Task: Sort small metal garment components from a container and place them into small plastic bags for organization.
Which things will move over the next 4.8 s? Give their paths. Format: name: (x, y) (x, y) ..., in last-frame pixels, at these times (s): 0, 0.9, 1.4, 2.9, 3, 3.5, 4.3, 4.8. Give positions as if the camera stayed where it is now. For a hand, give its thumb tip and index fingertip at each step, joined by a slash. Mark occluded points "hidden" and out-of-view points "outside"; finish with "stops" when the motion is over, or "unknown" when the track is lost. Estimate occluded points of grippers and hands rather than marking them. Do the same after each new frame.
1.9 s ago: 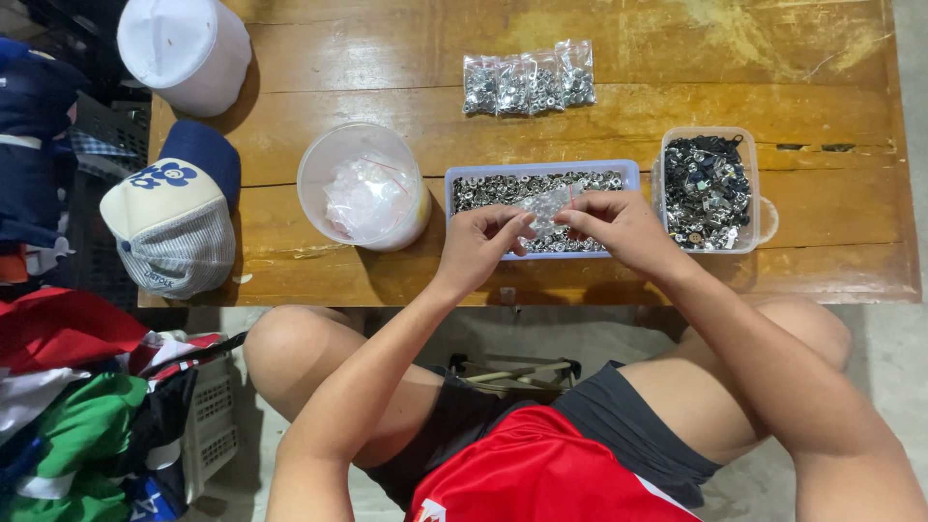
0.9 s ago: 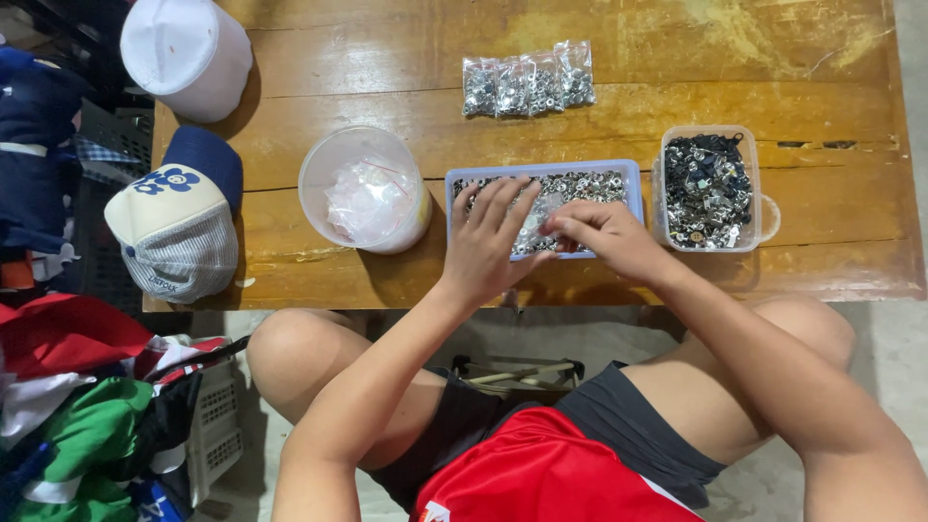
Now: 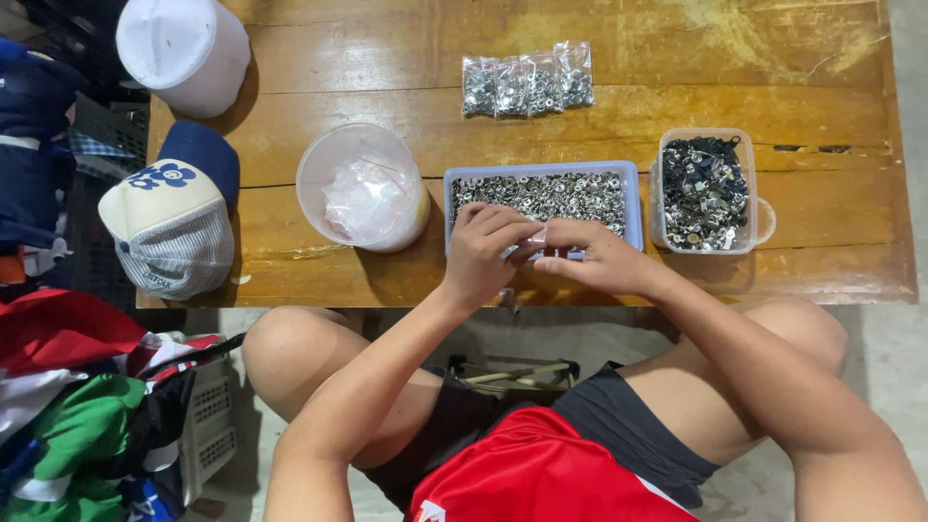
small clear zip bag: (528, 244) (535, 231) (531, 235) (528, 248) (530, 249) (525, 250) (512, 238) (475, 195)
left hand: (545, 244)/(541, 228) (546, 248)/(542, 196) (546, 245)/(547, 211) (549, 265)/(547, 247) (555, 272)/(557, 249) (549, 274)/(550, 241) (536, 238)/(534, 229) (452, 171)/(474, 163)
right hand: (531, 262)/(528, 257) (548, 243)/(537, 255) (549, 244)/(531, 237) (550, 252)/(529, 259) (545, 254)/(531, 262) (546, 251)/(537, 258) (540, 252)/(526, 247) (585, 182)/(581, 176)

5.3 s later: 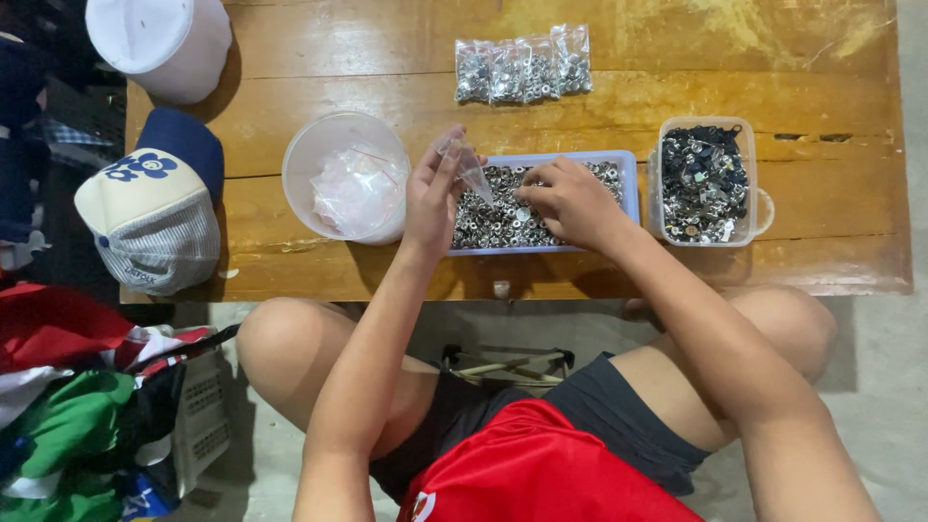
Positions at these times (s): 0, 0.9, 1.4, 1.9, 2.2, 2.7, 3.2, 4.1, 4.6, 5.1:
small clear zip bag: (468, 170) (479, 174) (482, 172) (494, 178) (502, 179) (507, 185) (509, 191) (524, 213) stops
pinch of small silver metal fasteners: hidden (556, 173) (565, 170) (574, 166) (568, 173) (561, 209) hidden hidden hidden hidden
left hand: (454, 151)/(460, 131) (481, 161)/(479, 135) (490, 167)/(485, 134) (515, 184)/(504, 147) (520, 190)/(508, 152) (527, 200)/(515, 159) (532, 204)/(520, 164) (531, 227)/(529, 184) stops
right hand: (535, 204)/(520, 197) (565, 163)/(552, 159) (551, 222)/(539, 213) (583, 163)/(575, 165) (572, 166)/(564, 172) (554, 190)/(543, 194) (542, 196)/(527, 202) (562, 175)/(534, 185) (569, 168)/(539, 175) (571, 166)/(544, 174)

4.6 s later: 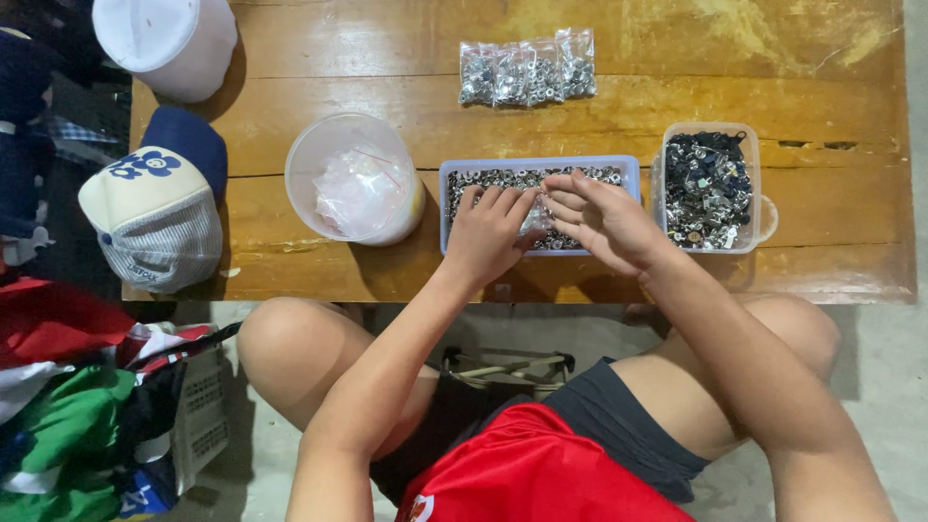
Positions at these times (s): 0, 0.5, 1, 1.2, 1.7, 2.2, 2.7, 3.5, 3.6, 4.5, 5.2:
small clear zip bag: (532, 219) (535, 218) (533, 218) (518, 198) (437, 172) (440, 168) (442, 167) (470, 175) (476, 178) (529, 228) (542, 242)
left hand: (541, 230)/(536, 190) (539, 232)/(538, 192) (544, 229)/(537, 188) (540, 206)/(530, 165) (399, 141)/(446, 111) (408, 143)/(451, 113) (417, 143)/(456, 115) (454, 157)/(490, 132) (463, 160)/(495, 137) (552, 224)/(551, 204) (546, 243)/(548, 219)
right hand: (576, 173)/(545, 179) (578, 171)/(550, 178) (584, 173)/(551, 180) (620, 154)/(594, 146) (584, 211)/(579, 208) (579, 205)/(580, 209) (575, 219)/(574, 216) (591, 176)/(573, 169) (587, 174)/(570, 173) (553, 217)/(548, 205) (560, 236)/(551, 221)

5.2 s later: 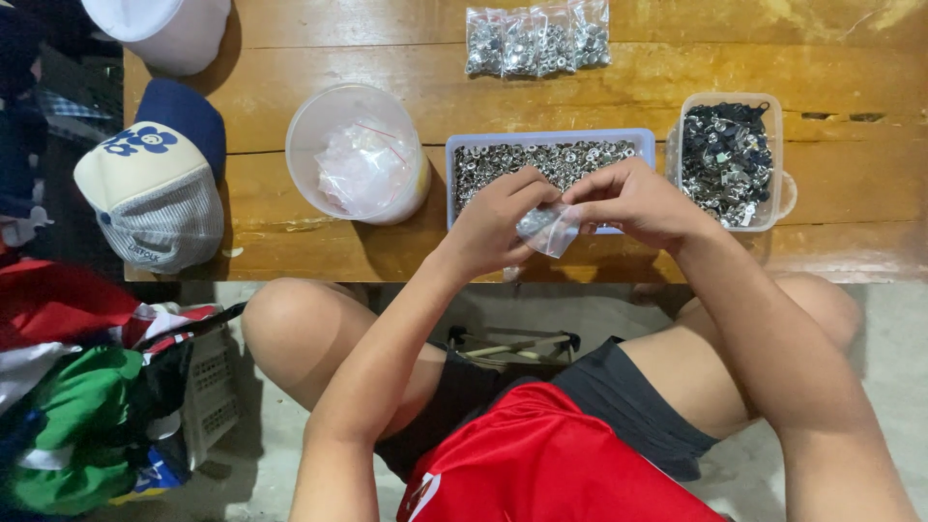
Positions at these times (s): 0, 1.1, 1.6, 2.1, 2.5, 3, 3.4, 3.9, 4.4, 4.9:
small clear zip bag: (548, 228) (517, 193) (490, 162) (486, 156) (492, 157) (495, 156) (520, 176) (547, 195) stops
pinch of small silver metal fasteners: hidden (560, 195) (576, 184) (592, 174) (593, 172) (595, 170) (596, 169) (588, 171) (580, 172) (568, 177)
left hand: (552, 229)/(555, 204) (553, 209)/(540, 177) (514, 166)/(500, 126) (510, 160)/(502, 125) (513, 160)/(509, 124) (516, 161)/(512, 126) (554, 200)/(538, 144) (572, 216)/(563, 172) (579, 213)/(566, 177) (576, 209)/(565, 174)
right hand: (567, 222)/(558, 206) (565, 163)/(541, 181) (544, 211)/(544, 207) (592, 165)/(589, 162) (569, 208)/(564, 206) (574, 216)/(577, 216) (608, 159)/(603, 159) (592, 148)/(570, 152) (595, 146)/(571, 154) (590, 150)/(562, 151)

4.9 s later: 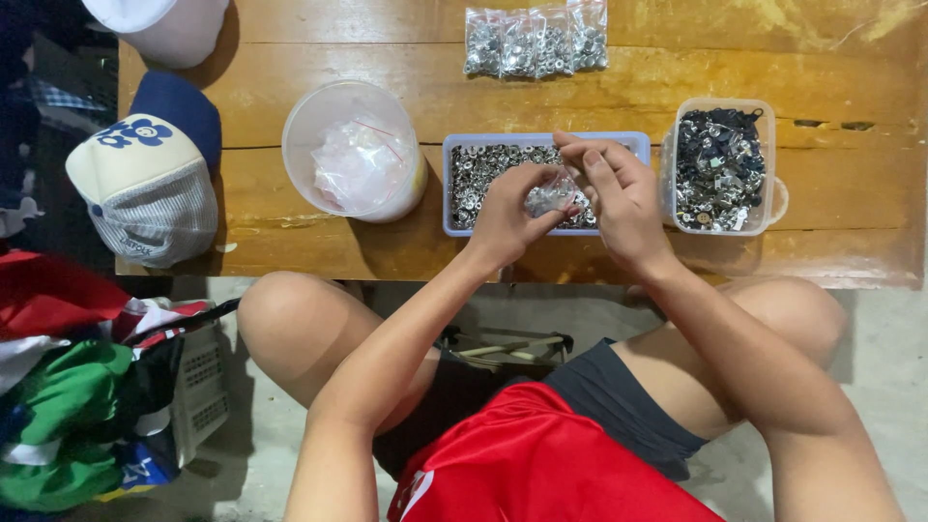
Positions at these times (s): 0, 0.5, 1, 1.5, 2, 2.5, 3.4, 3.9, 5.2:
small clear zip bag: (551, 194) (488, 155) (456, 152) (460, 151) (476, 161) (483, 169) (443, 159) (447, 165) (450, 163)
left hand: (577, 210)/(567, 174) (503, 146)/(518, 110) (457, 132)/(485, 106) (483, 145)/(495, 121) (493, 149)/(507, 133) (498, 153)/(513, 138) (407, 129)/(460, 99) (424, 132)/(469, 106) (417, 133)/(472, 118)
right hand: (593, 151)/(565, 151) (602, 137)/(594, 132) (588, 178)/(578, 170) (580, 171)/(578, 159) (619, 139)/(612, 129) (570, 179)/(563, 167) (602, 138)/(590, 135) (562, 170)/(557, 164) (567, 170)/(559, 169)

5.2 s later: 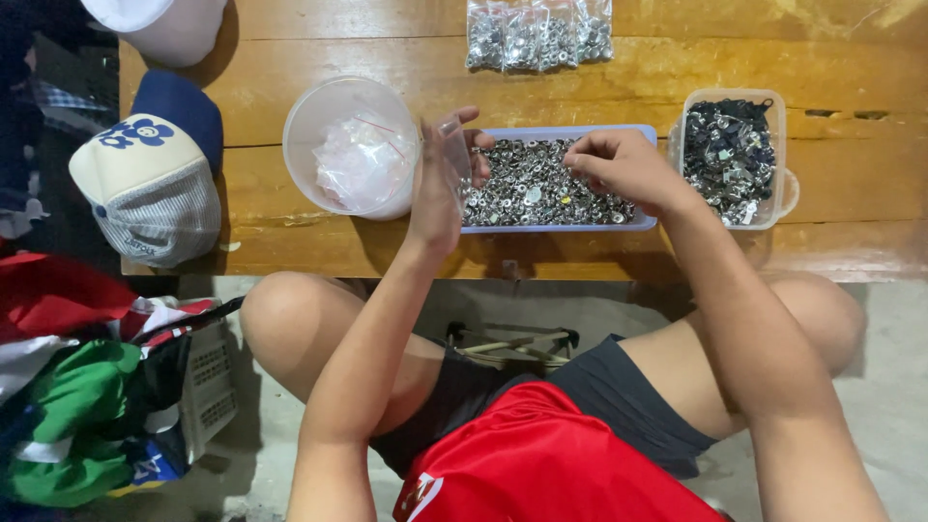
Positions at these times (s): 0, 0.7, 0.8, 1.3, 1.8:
left hand: (420, 127)/(475, 111) (452, 132)/(471, 122) stops
right hand: (573, 163)/(564, 162) (522, 193)/(518, 183) (521, 191)/(515, 183) (548, 150)/(550, 156) (569, 165)/(547, 160)

